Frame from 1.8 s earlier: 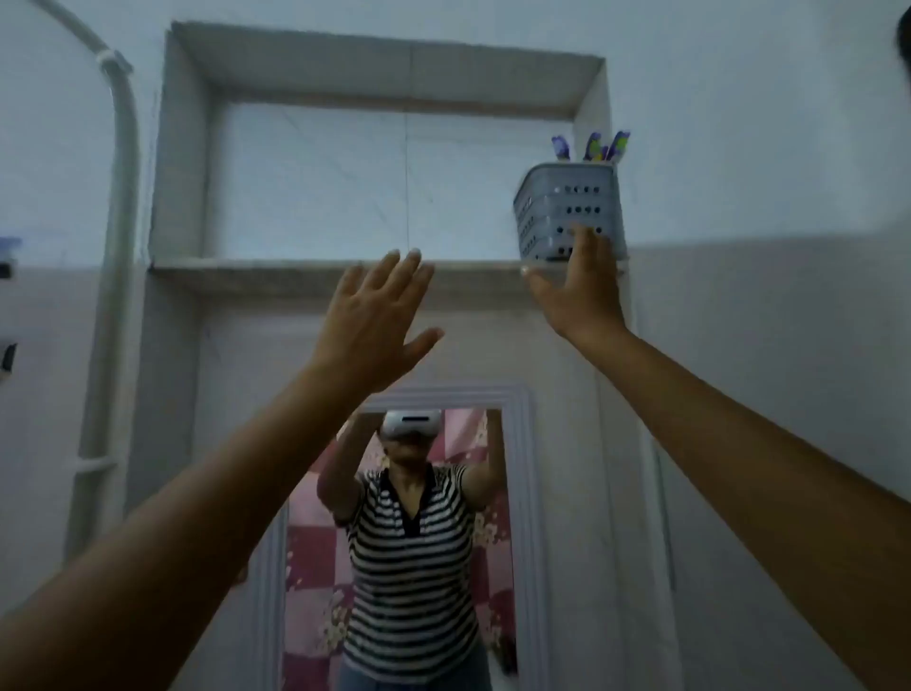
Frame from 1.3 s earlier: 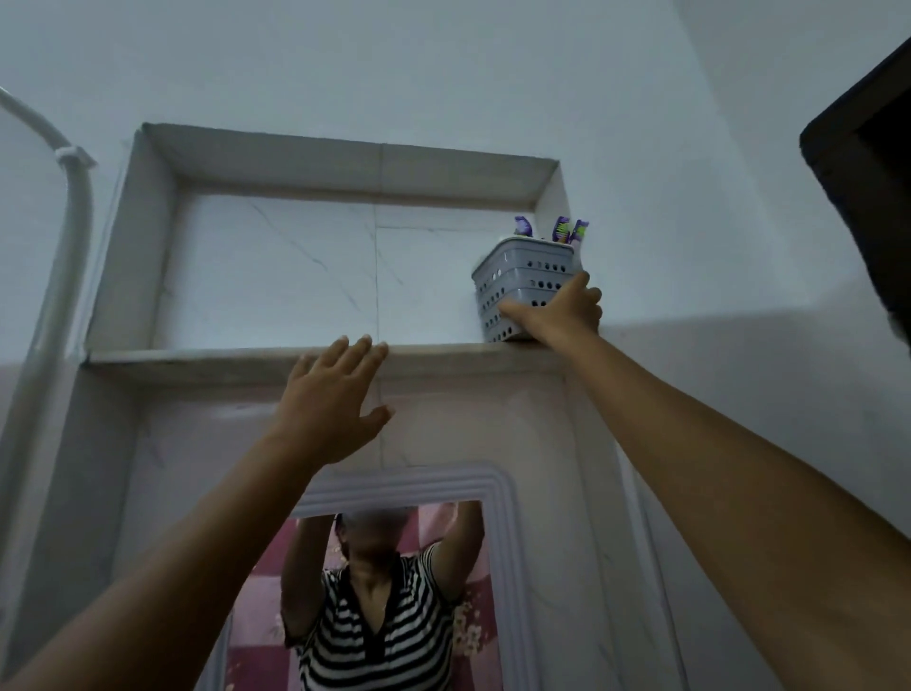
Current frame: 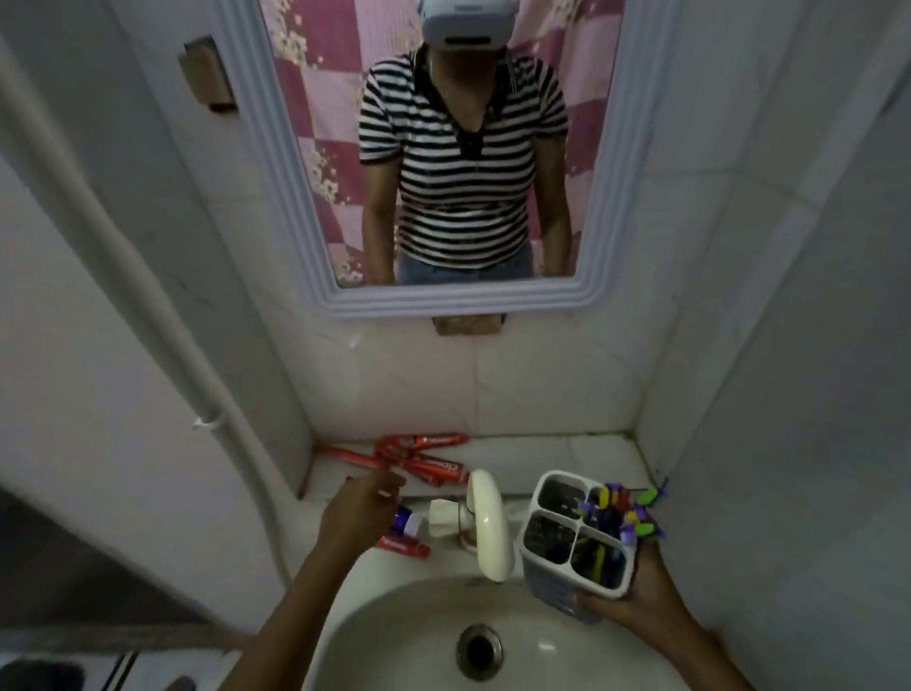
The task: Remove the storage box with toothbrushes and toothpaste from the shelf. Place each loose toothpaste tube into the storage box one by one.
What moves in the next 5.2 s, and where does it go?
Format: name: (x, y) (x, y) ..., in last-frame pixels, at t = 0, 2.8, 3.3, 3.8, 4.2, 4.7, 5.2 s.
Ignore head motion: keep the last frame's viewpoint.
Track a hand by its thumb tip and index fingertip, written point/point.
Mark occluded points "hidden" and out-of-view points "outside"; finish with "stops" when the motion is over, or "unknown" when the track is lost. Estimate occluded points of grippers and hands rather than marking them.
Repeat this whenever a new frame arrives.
gray perforated storage box with toothbrushes: (576, 549) (569, 527) (573, 517) (570, 518) (568, 521) (570, 520) (571, 512)
large red toothpaste tube: (438, 467) (553, 467) (546, 471) stops
red and purple toothpaste tube with white cap: (399, 520) (530, 455) (543, 524) stops
small red toothpaste tube: (400, 546) (400, 546) (400, 546) (401, 532) (496, 438) (544, 456) hidden
small red toothpaste tube: (408, 464) (408, 464) (408, 464) (408, 464) (408, 464) (408, 464) (440, 441)
left hand: (391, 495)/(401, 478) (521, 406)/(512, 406) (519, 452)/(516, 455) (388, 531)/(386, 510) (497, 442)/(489, 419) (538, 459)/(542, 452) (405, 445)/(421, 432)
right hand: (576, 621)/(572, 539) (567, 584)/(584, 505) (571, 572)/(588, 494) (565, 579)/(587, 497) (576, 581)/(588, 496) (568, 577)/(581, 500) (569, 566)/(583, 496)

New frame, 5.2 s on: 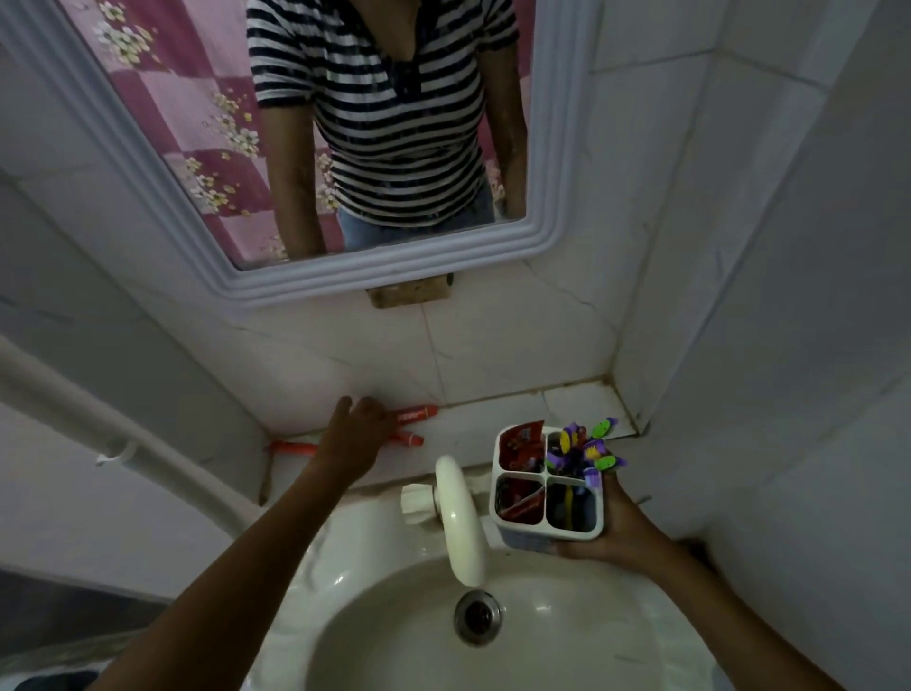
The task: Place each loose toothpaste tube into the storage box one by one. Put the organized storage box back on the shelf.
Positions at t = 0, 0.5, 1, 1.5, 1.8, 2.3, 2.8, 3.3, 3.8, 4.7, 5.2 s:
large red toothpaste tube: (521, 446) (521, 446) (520, 442) (519, 441) (520, 443) (523, 446) (526, 440) (517, 443) (526, 426) hidden hidden
small red toothpaste tube: (397, 436) (509, 504) hidden hidden hidden hidden hidden hidden hidden hidden hidden
small red toothpaste tube: (295, 447) (295, 447) (311, 450) (413, 413) (512, 497) (524, 488) hidden hidden hidden hidden hidden
small red toothpaste tube: (411, 415) (411, 415) (411, 415) (411, 415) (411, 415) (411, 415) (411, 415) (411, 423) (563, 463) hidden hidden
left hand: (371, 434)/(388, 417) (512, 485)/(480, 461) (341, 453)/(339, 437) (400, 411)/(415, 397) (510, 477)/(496, 456) (495, 461)/(500, 454) (518, 462)/(511, 457) (394, 435)/(391, 430) (544, 453)/(545, 437) unknown
right hand: (551, 546)/(561, 467) (549, 557)/(566, 459) (547, 546)/(571, 452) (547, 550)/(567, 451) (547, 549)/(568, 454) (552, 547)/(579, 448) (547, 542)/(576, 440) stops

